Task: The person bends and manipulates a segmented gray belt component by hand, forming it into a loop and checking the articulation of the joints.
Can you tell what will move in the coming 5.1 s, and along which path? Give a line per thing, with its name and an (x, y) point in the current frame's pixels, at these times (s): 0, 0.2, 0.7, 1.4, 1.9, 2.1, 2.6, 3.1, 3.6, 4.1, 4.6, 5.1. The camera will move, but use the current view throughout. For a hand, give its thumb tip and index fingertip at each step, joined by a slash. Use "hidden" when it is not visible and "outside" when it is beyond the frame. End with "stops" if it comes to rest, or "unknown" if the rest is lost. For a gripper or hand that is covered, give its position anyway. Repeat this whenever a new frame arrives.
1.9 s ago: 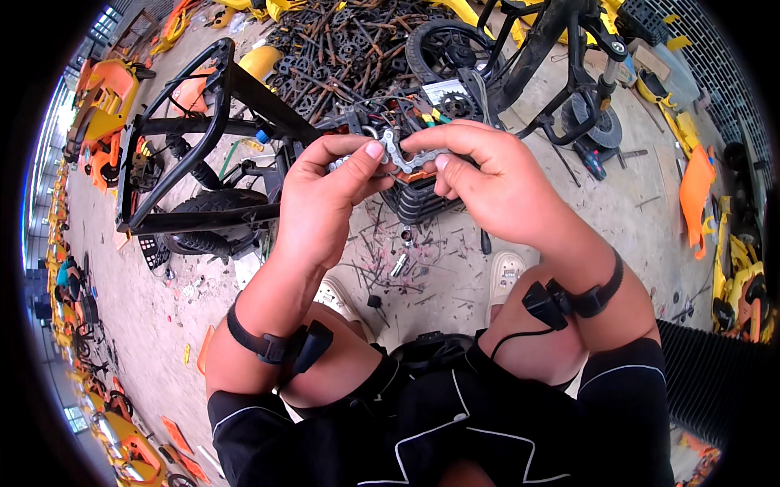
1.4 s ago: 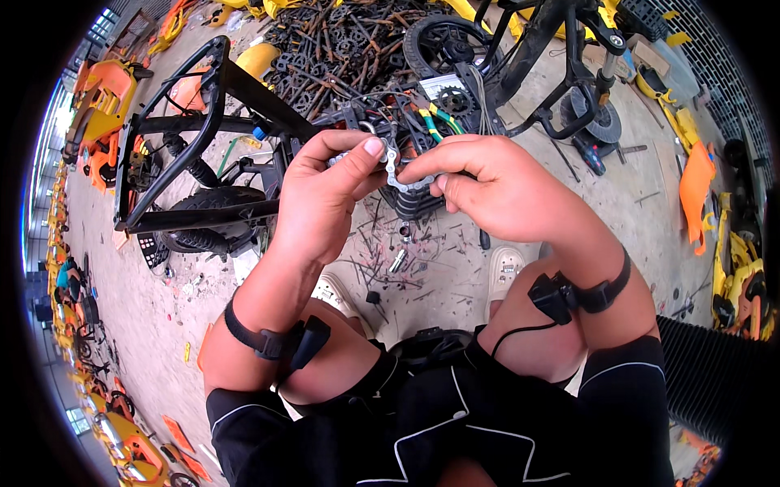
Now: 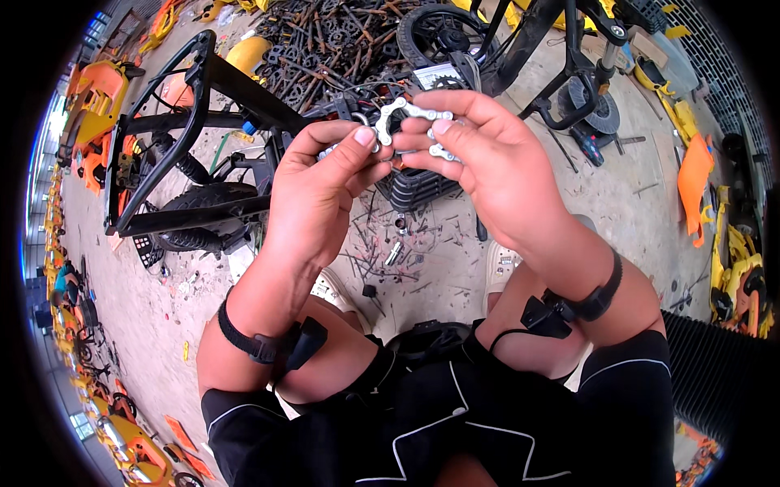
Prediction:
silver-gray metal roller chain segment: (385, 122) (383, 128) (384, 144) (405, 169) (405, 168) (409, 168) (387, 135) (393, 154) (388, 134) (381, 132) (384, 133) (395, 146)
left hand: (362, 134)/(361, 132) (357, 134)/(356, 130) (360, 137)/(355, 133) (389, 165)/(378, 162) (387, 167)/(372, 162) (392, 169)/(379, 162) (359, 132)/(354, 133) (376, 150)/(363, 147) (356, 134)/(349, 132) (347, 133)/(343, 132) (355, 136)/(351, 136) (370, 145)/(368, 132)
right hand: (442, 123)/(414, 104) (433, 142)/(402, 127) (440, 155)/(408, 144) (440, 164)/(423, 155) (439, 160)/(428, 148) (439, 146)/(428, 134) (421, 147)/(403, 137) (422, 138)/(415, 122) (415, 136)/(410, 109) (416, 138)/(406, 111) (416, 142)/(401, 122) (429, 139)/(417, 117)

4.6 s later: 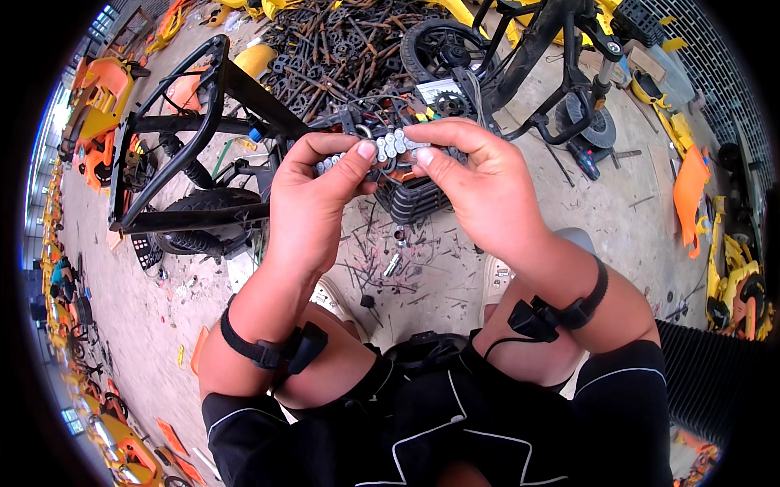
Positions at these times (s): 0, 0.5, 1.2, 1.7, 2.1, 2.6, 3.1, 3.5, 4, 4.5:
silver-gray metal roller chain segment: (391, 145) (402, 158) (409, 155) (414, 153) (409, 156) (407, 154) (403, 162) (405, 171) (407, 181) (388, 207)
left hand: (365, 147)/(360, 147) (378, 156)/(375, 144) (386, 159)/(386, 155) (393, 164)/(392, 159) (384, 159)/(384, 155) (385, 171)/(386, 145) (393, 173)/(387, 154) (395, 186)/(376, 152) (398, 199)/(361, 145) (406, 217)/(322, 142)
right hand: (421, 154)/(408, 135) (434, 152)/(423, 131) (444, 144)/(428, 118) (454, 132)/(434, 97) (450, 148)/(424, 95) (431, 161)/(420, 104) (420, 172)/(415, 148) (423, 178)/(420, 155) (430, 188)/(434, 155) (439, 203)/(460, 190)

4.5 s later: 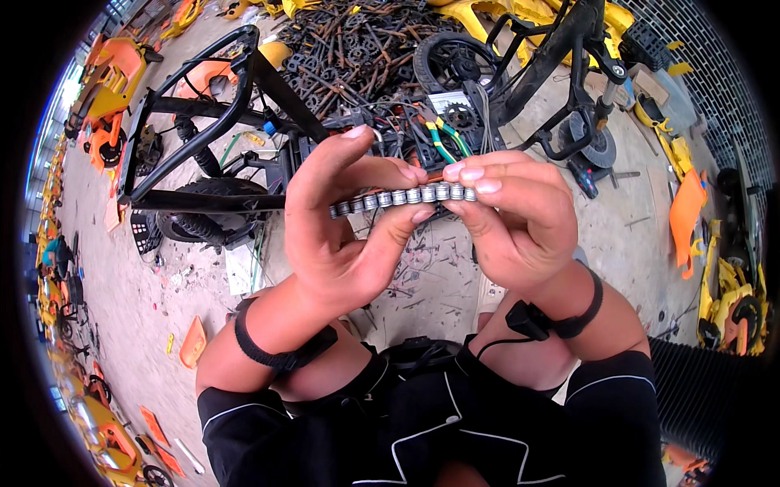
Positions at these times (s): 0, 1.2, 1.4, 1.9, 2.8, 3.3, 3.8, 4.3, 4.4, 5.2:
silver-gray metal roller chain segment: (412, 196) (422, 162) (429, 160) (427, 160) (417, 161) (413, 156) (410, 155) (418, 162) (420, 163) (404, 174)
left hand: (424, 208)/(362, 130) (367, 131)/(399, 130) (350, 117)/(401, 128) (392, 178)/(399, 124) (385, 163)/(394, 134) (375, 156)/(384, 131) (375, 153)/(379, 128) (383, 155)/(390, 130) (385, 155)/(390, 130) (378, 175)/(371, 130)
right hand: (454, 198)/(478, 185) (456, 140)/(444, 133) (483, 107)/(453, 122) (487, 105)/(453, 121) (473, 148)/(444, 110) (475, 154)/(450, 93) (473, 157)/(432, 100) (464, 154)/(420, 106) (459, 151)/(419, 109) (441, 162)/(404, 140)

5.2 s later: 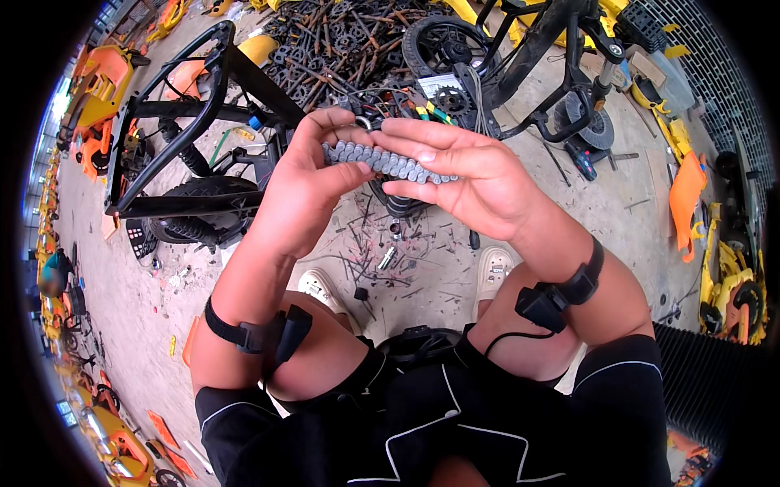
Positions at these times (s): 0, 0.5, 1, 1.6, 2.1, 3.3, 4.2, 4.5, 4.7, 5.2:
silver-gray metal roller chain segment: (390, 163) (392, 160) (397, 156) (390, 159) (385, 150) (381, 153) (374, 130) (378, 124) (384, 118) (384, 119)
left hand: (363, 166)/(354, 118) (369, 151)/(360, 116) (371, 149)/(367, 124) (368, 156)/(363, 137) (358, 161)/(350, 138) (315, 130)/(355, 104) (300, 111)/(323, 99) (316, 118)/(329, 96) (347, 134)/(339, 90) (312, 117)/(334, 88)
right hand: (429, 149)/(388, 127) (431, 140)/(392, 117) (430, 128)/(393, 112) (410, 161)/(386, 149) (427, 149)/(396, 143) (433, 147)/(393, 140) (439, 140)/(394, 128) (446, 135)/(399, 122) (453, 130)/(405, 117) (457, 129)/(407, 117)

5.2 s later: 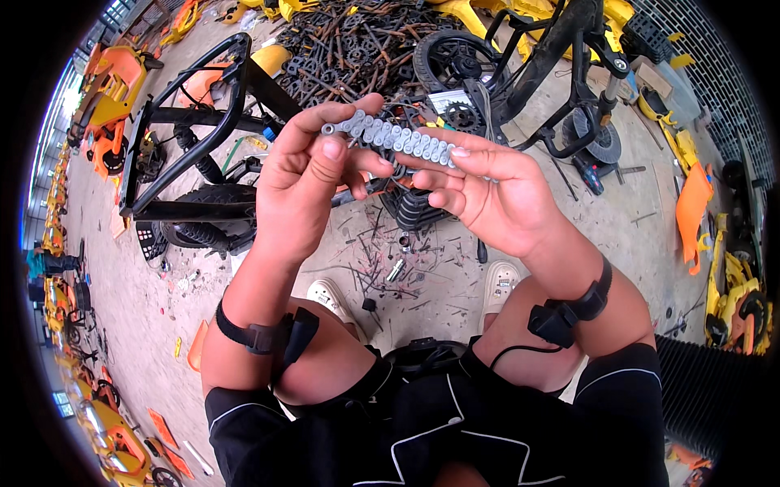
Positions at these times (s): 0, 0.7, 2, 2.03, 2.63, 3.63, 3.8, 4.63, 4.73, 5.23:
silver-gray metal roller chain segment: (397, 138) (394, 145) (402, 172) (403, 171) (411, 172) (422, 176) (423, 177) (414, 182) (411, 180) (415, 175)
left hand: (330, 134)/(350, 107) (320, 129)/(355, 110) (377, 167)/(392, 136) (383, 175)/(392, 137) (392, 173)/(390, 138) (409, 196)/(375, 144) (406, 198)/(375, 148) (405, 198)/(380, 174) (403, 199)/(371, 169) (403, 193)/(375, 156)
right hand: (466, 148)/(419, 136) (458, 152)/(416, 139) (445, 157)/(413, 151) (446, 156)/(413, 150) (473, 115)/(412, 140) (441, 192)/(433, 125) (442, 194)/(437, 128) (423, 196)/(427, 148) (421, 198)/(428, 140) (502, 167)/(442, 141)

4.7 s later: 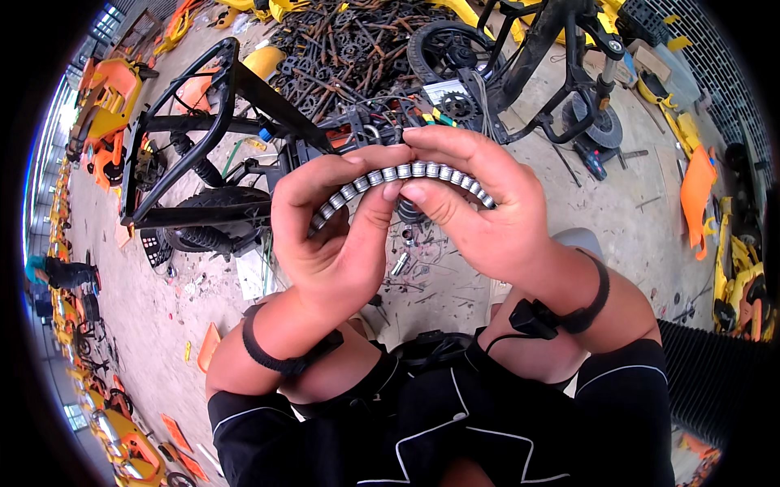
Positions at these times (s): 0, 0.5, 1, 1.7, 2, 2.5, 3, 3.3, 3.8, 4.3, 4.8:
silver-gray metal roller chain segment: (399, 172) (402, 166) (410, 160) (414, 159) (410, 161) (409, 166) (410, 160) (408, 163) (401, 155) (395, 151) (397, 162)
left hand: (392, 190)/(355, 163) (392, 185)/(360, 149) (399, 176)/(365, 144) (405, 170)/(368, 142) (398, 166)/(366, 142) (385, 169)/(374, 138) (388, 179)/(377, 131) (380, 179)/(374, 138) (363, 167)/(363, 143) (359, 161)/(352, 134) (382, 166)/(364, 140)
right hand: (411, 189)/(414, 130) (488, 152)/(428, 130) (524, 115)/(429, 132) (430, 173)/(419, 135) (432, 188)/(406, 135) (443, 163)/(436, 146) (446, 151)/(455, 143) (437, 129)/(450, 149) (456, 120)/(436, 130) (423, 145)/(404, 137) (413, 153)/(407, 150)

